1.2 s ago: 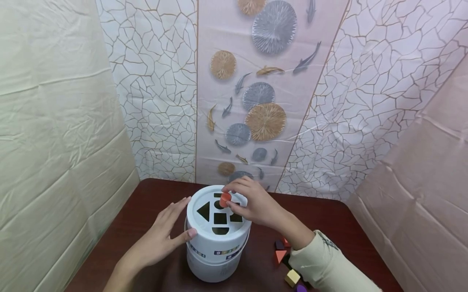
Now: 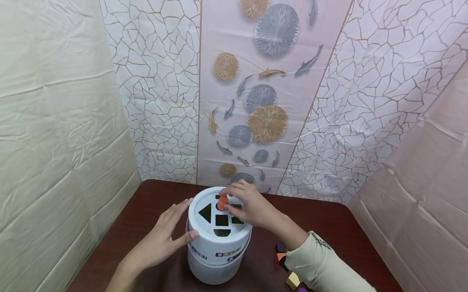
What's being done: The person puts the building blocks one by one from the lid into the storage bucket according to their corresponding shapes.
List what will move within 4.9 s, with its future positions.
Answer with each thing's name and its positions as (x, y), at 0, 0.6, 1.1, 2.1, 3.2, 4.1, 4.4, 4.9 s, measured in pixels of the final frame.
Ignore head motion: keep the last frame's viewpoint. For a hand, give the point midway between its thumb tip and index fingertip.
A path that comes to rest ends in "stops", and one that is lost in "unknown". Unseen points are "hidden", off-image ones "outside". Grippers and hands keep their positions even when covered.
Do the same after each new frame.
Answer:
right hand: (227, 201) (235, 202) (249, 206) (263, 212) (278, 215) (287, 223) (292, 226) (297, 231)

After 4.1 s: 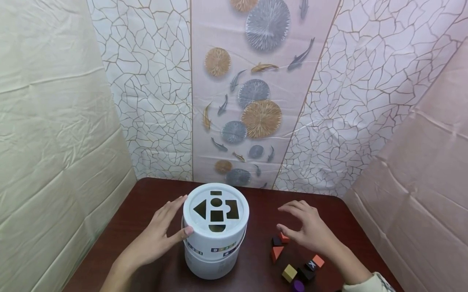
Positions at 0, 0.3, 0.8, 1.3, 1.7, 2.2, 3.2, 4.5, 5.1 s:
dark cube with white letter K: (312, 266) (312, 266) (312, 266) (312, 266) (312, 266) (312, 266) (312, 266) (311, 261) (311, 251)
right hand: (281, 217) (286, 221) (292, 225) (298, 229) (303, 232) (312, 238) (314, 263) (311, 261) (311, 252)

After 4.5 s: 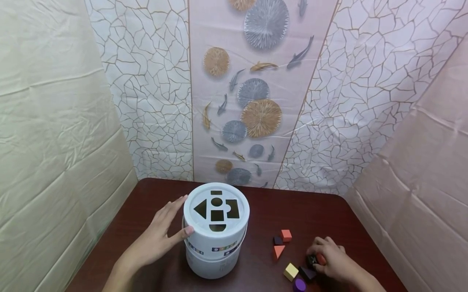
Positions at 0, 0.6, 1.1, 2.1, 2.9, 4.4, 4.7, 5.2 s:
dark cube with white letter K: (312, 260) (312, 250) (309, 245) (298, 235) (291, 228) (269, 218) (262, 216) (249, 213)
right hand: (312, 261) (312, 251) (309, 245) (301, 236) (292, 229) (271, 218) (265, 216) (253, 214)

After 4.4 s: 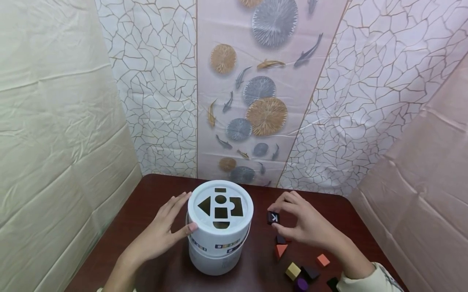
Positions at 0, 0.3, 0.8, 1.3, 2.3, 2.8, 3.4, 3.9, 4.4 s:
dark cube with white letter K: (273, 217) (267, 215) (254, 211) (243, 208) (223, 209) (222, 208) (222, 208) (221, 210) hidden
right hand: (275, 218) (269, 215) (257, 213) (245, 209) (226, 210) (224, 208) (224, 207) (223, 210) (228, 208)

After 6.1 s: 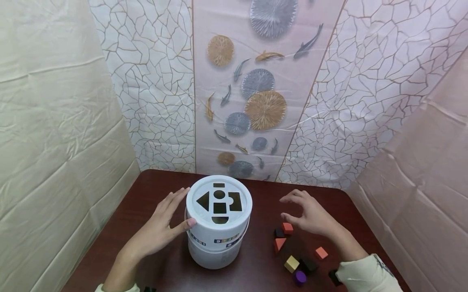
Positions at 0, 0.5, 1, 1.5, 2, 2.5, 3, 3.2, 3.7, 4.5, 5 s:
orange cube block: (287, 229) (287, 229) (287, 229) (287, 229) (288, 230) (291, 227) (293, 226) (293, 225) (290, 219) (277, 212) (263, 207)
right hand: (284, 209) (289, 216) (291, 223) (290, 228) (290, 229) (294, 226) (297, 224) (296, 223) (293, 219) (282, 211) (269, 207)

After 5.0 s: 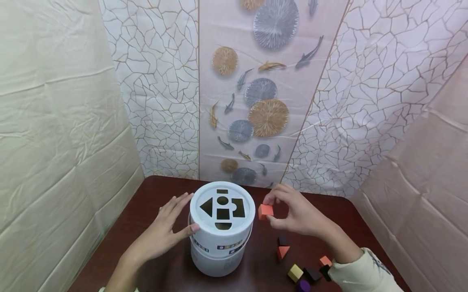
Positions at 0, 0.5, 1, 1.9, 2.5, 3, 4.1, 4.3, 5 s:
orange cube block: (265, 212) (256, 209) (247, 208) (234, 207) (227, 210) (225, 210) (224, 212) (220, 227) hidden
right hand: (271, 212) (261, 209) (251, 207) (239, 206) (231, 208) (229, 209) (227, 210) (228, 208) (245, 210)

